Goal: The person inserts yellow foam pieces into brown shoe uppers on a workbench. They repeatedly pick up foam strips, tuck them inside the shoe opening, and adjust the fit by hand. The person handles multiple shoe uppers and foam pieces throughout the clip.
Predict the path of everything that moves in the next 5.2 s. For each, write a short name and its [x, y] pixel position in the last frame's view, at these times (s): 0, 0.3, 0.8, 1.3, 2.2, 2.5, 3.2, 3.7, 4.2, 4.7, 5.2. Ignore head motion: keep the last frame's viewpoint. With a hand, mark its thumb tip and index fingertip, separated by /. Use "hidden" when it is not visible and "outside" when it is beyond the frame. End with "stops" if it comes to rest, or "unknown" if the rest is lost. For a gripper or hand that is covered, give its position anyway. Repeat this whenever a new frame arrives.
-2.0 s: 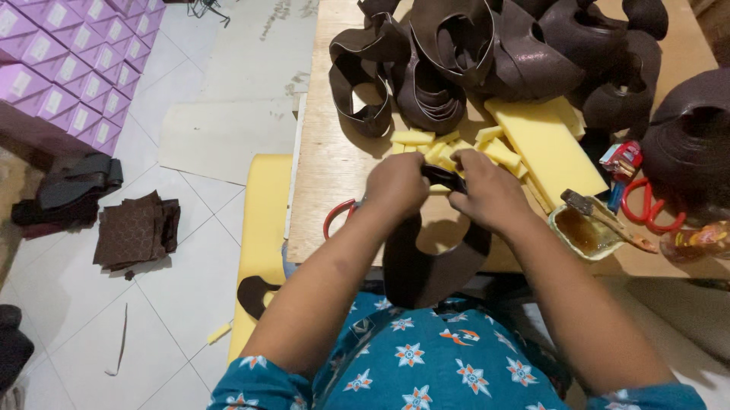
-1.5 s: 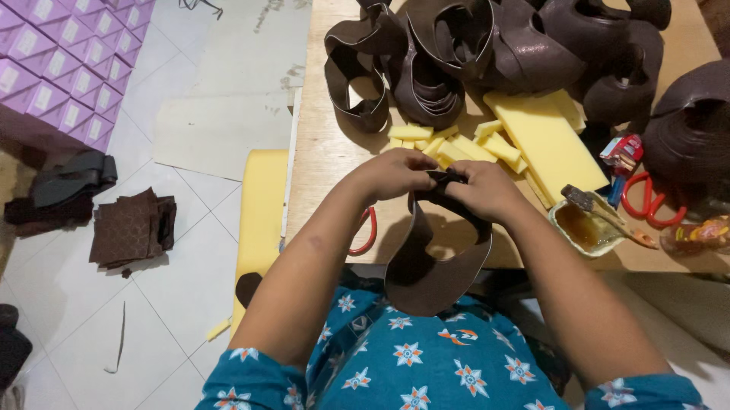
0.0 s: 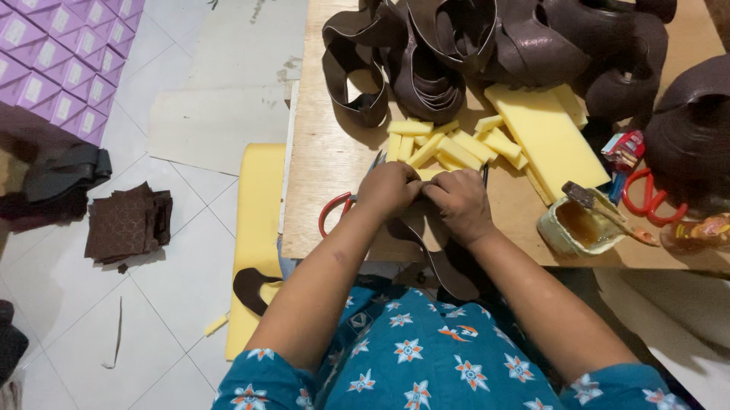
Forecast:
left hand: [421, 184]/[414, 183] [410, 185]/[408, 186] [402, 178]/[399, 178] [403, 178]/[399, 178] [406, 191]/[407, 183] [406, 191]/[406, 181] [403, 187]/[406, 185] [400, 195]/[403, 190] [394, 195]/[390, 191] [400, 194]/[397, 189] [400, 200]/[398, 191]
right hand: [429, 195]/[426, 193] [431, 197]/[429, 194] [425, 199]/[416, 189] [426, 194]/[414, 186] [430, 209]/[421, 206] [431, 209]/[420, 201] [435, 189]/[423, 183] [425, 196]/[420, 190] [430, 190]/[417, 180] [430, 206]/[419, 201] [427, 204]/[410, 194]

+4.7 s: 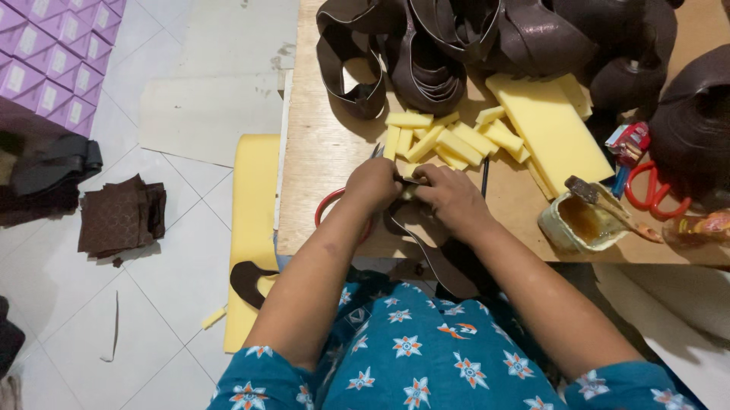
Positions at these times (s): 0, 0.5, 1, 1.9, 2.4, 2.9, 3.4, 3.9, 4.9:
left hand: [399, 188]/[395, 182] [398, 194]/[396, 185] [408, 192]/[400, 194] [405, 193]/[401, 185] [406, 196]/[416, 180] [409, 196]/[414, 183] [410, 187]/[414, 168] [408, 196]/[424, 189] [411, 192]/[422, 184]
right hand: [429, 201]/[417, 196] [426, 198]/[409, 188] [423, 191]/[418, 190] [435, 199]/[432, 182] [435, 195]/[435, 184] [430, 203]/[427, 183] [431, 203]/[431, 190] [436, 202]/[430, 185] [441, 195]/[436, 190]

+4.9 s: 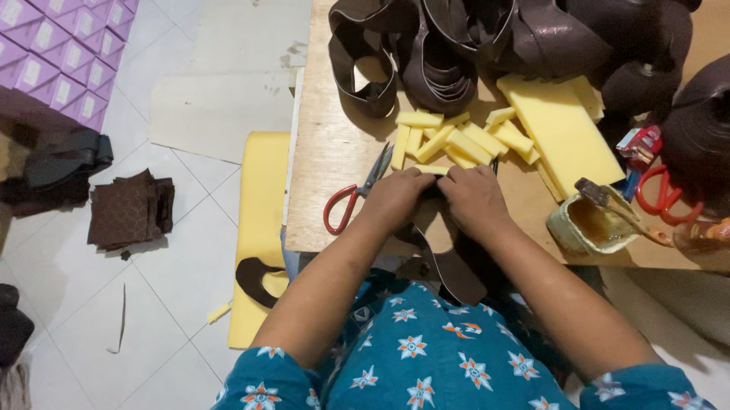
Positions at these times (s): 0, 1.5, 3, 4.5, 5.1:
brown leather shoe upper: [447, 241] [454, 242] [453, 242] [452, 240] [414, 230]
left hand: [419, 192]/[431, 184] [422, 192]/[422, 189] [428, 201]/[422, 196] [418, 183]/[412, 169] [442, 206]/[442, 177]
right hand: [449, 194]/[443, 189] [451, 191]/[448, 179] [449, 185]/[445, 173] [436, 187]/[434, 177] [443, 199]/[437, 187]

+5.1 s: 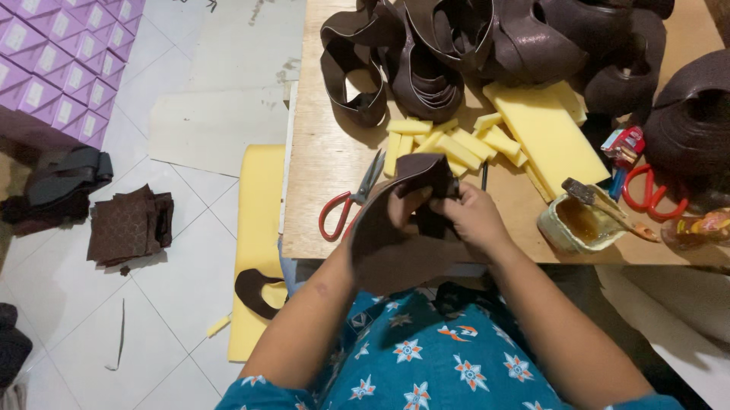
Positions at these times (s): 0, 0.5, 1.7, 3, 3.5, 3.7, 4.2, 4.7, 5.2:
brown leather shoe upper: [408, 233] [397, 232] [402, 196] [483, 244] [359, 209] [358, 207] [355, 201] [400, 209] [356, 195]
left hand: [434, 208]/[433, 181] [420, 207]/[422, 210] [408, 218]/[413, 233] [419, 228]/[411, 215] [402, 223]/[412, 214] [399, 219]/[407, 218] [392, 214]/[398, 207] [399, 213]/[403, 209] [397, 219]/[405, 223]
right hand: [435, 203]/[430, 191] [422, 218]/[420, 209] [434, 210]/[429, 211] [440, 229]/[417, 213] [435, 203]/[426, 192] [432, 208]/[425, 193] [421, 212]/[419, 207] [408, 220]/[418, 214] [416, 216]/[422, 209]

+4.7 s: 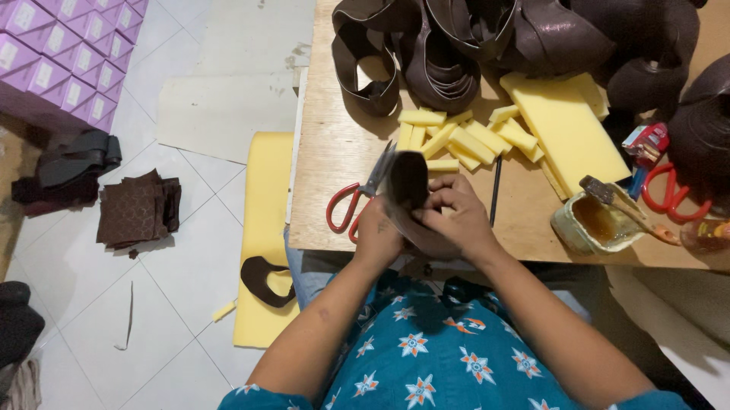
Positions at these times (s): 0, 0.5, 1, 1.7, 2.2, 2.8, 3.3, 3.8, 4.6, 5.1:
brown leather shoe upper: [408, 203] [364, 187] [361, 211] [358, 223] [391, 224] [407, 198] [359, 234] [387, 239] [426, 216] [379, 223]
left hand: [407, 207]/[412, 202] [405, 212]/[413, 216] [403, 204]/[407, 197] [393, 193]/[406, 199] [412, 202]/[410, 195] [411, 207]/[413, 209] [406, 209]/[417, 205] [401, 212]/[407, 205] [409, 205]/[407, 196] [405, 203]/[412, 201]
right hand: [417, 214]/[427, 208] [425, 210]/[432, 203] [419, 221]/[423, 207] [416, 217]/[421, 210] [431, 201]/[426, 203] [431, 183]/[426, 179] [412, 200]/[409, 189] [414, 212]/[417, 197] [424, 213]/[426, 186] [412, 210]/[413, 200]

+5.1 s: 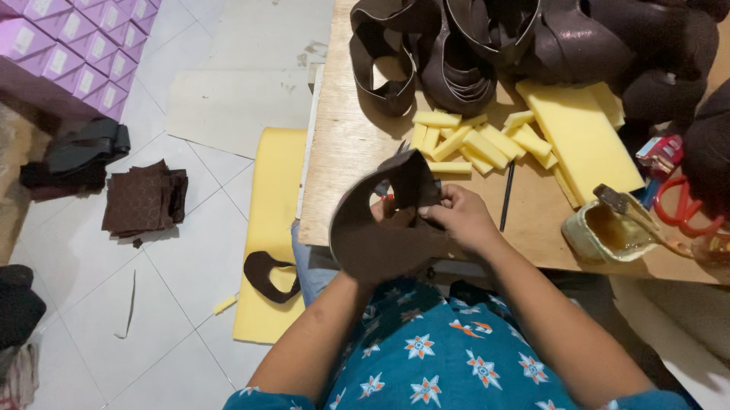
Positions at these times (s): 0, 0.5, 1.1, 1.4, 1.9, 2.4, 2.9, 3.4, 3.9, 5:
brown leather shoe upper: [388, 222] [368, 239] [383, 230] [418, 235] [372, 229] [379, 189] [365, 196] [406, 152] [401, 207] [434, 216]
right hand: [422, 211]/[422, 201] [422, 211]/[429, 203] [428, 204]/[434, 201] [431, 206]/[436, 198] [428, 203]/[430, 197] [428, 200]/[428, 200] [437, 193]/[432, 194] [432, 191]/[437, 202] [431, 202]/[433, 188] [430, 203]/[431, 176]

